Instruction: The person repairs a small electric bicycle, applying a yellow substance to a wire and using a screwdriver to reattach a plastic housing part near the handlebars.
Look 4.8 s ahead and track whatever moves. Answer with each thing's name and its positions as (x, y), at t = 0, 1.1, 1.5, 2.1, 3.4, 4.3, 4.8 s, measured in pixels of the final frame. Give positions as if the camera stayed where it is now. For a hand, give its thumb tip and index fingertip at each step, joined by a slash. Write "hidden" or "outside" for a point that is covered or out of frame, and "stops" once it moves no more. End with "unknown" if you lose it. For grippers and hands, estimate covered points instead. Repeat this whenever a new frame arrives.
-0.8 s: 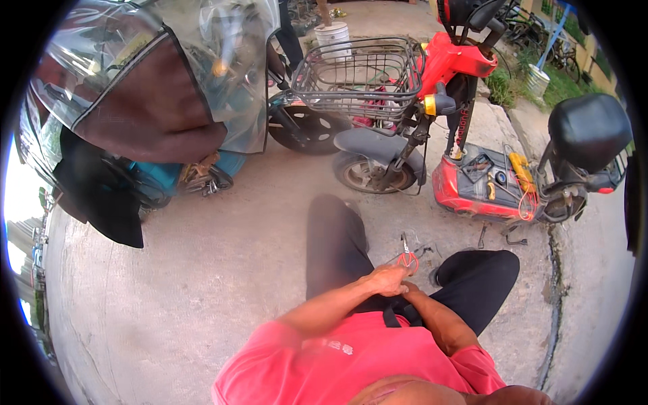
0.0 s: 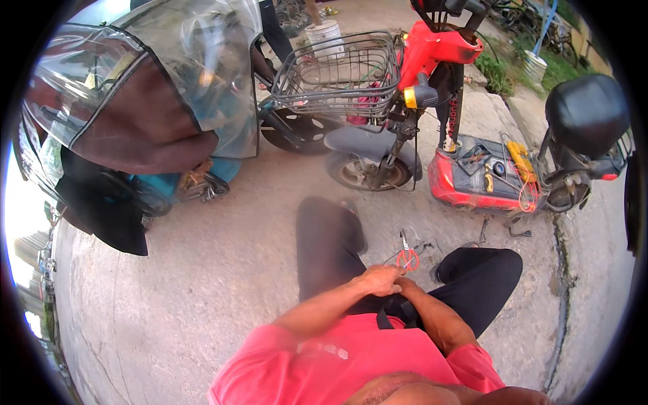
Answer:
left hand: (398, 289)/(402, 272) (396, 247)/(400, 242) (404, 215)/(402, 215) (404, 276)/(401, 269) (402, 152)/(405, 149) (357, 107)/(353, 109) (343, 109)/(339, 104)

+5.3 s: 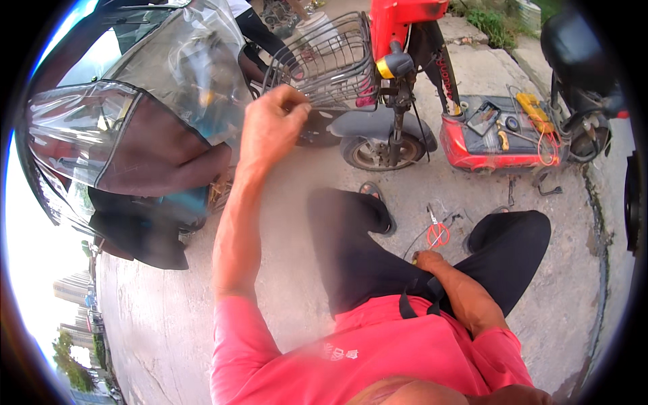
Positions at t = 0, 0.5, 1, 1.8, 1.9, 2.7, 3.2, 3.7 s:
left hand: (312, 114)/(309, 107) (406, 187)/(404, 179) (422, 217)/(422, 206) (431, 212)/(431, 200) (431, 212)/(432, 199) (428, 210)/(430, 196) (429, 208)/(431, 194) (429, 215)/(431, 199)
right hand: (411, 267)/(414, 260) (414, 263)/(417, 255) (408, 268)/(410, 262) outside outside (455, 9)/(465, 8) outside (461, 40)/(467, 38)

